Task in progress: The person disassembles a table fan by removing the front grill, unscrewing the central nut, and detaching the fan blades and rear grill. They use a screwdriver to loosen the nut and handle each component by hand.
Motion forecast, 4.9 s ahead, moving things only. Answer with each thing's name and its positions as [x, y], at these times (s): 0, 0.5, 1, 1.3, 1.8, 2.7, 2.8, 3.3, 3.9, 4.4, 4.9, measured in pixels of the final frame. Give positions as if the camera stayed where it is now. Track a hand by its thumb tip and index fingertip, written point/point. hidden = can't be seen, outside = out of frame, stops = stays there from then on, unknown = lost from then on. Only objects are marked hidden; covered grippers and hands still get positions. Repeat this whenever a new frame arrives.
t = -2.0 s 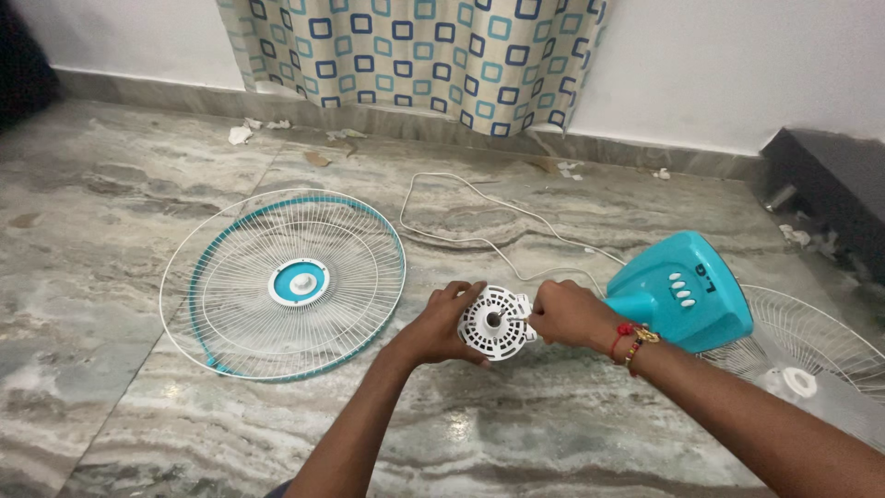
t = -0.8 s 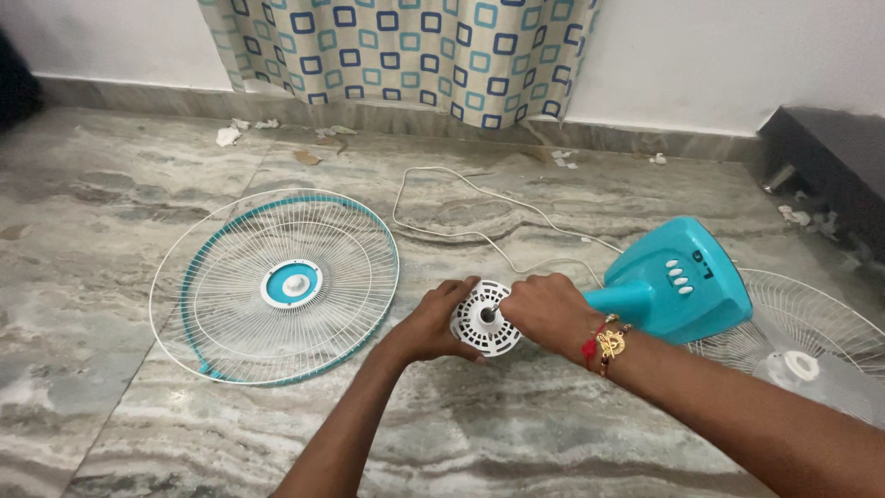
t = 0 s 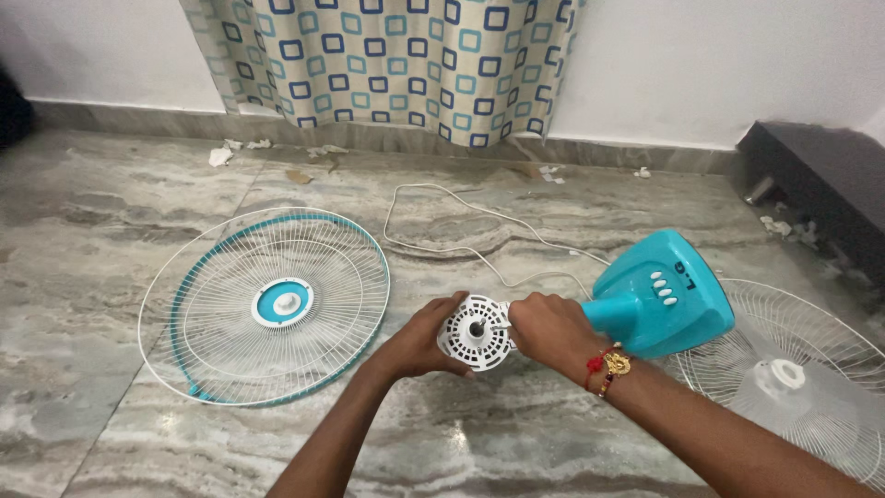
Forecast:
yellow-handled screwdriver: [503, 326] [495, 321] [492, 320] [489, 320] [486, 320] [501, 324] [502, 324] [503, 312] [499, 316] [497, 318] [503, 323]

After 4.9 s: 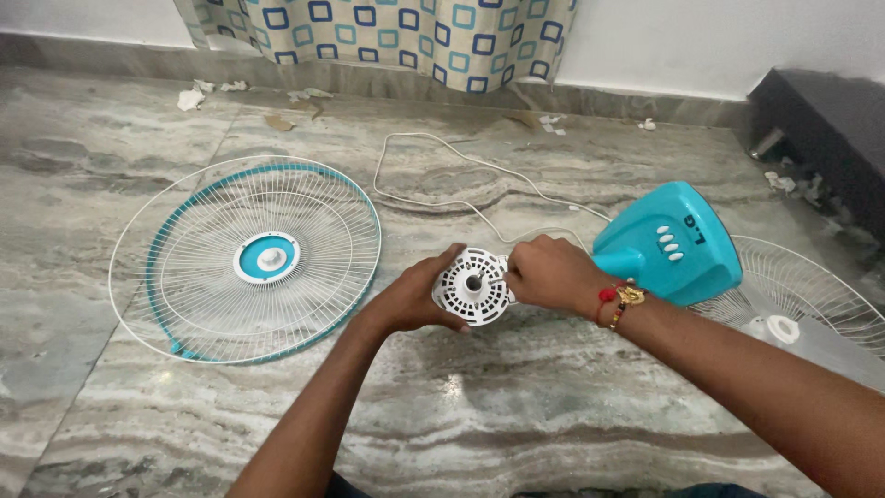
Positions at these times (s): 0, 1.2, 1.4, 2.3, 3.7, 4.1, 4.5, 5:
yellow-handled screwdriver: [502, 279] [483, 273] [482, 272] [495, 277] [594, 390] [600, 402] stops
right hand: [514, 278]/[525, 279] [511, 284]/[521, 280] [519, 279]/[529, 274] [528, 284]/[526, 278] [576, 370]/[587, 369] [580, 386]/[596, 386] [585, 362]/[598, 362] [535, 289]/[537, 274]

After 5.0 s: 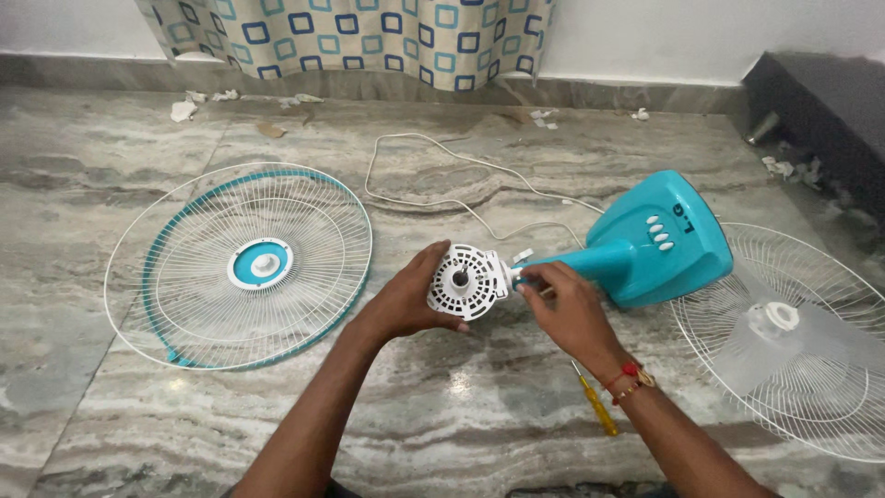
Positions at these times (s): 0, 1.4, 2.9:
right hand: [522, 288]/[523, 273] [474, 285]/[483, 279] [584, 404]/[599, 393]

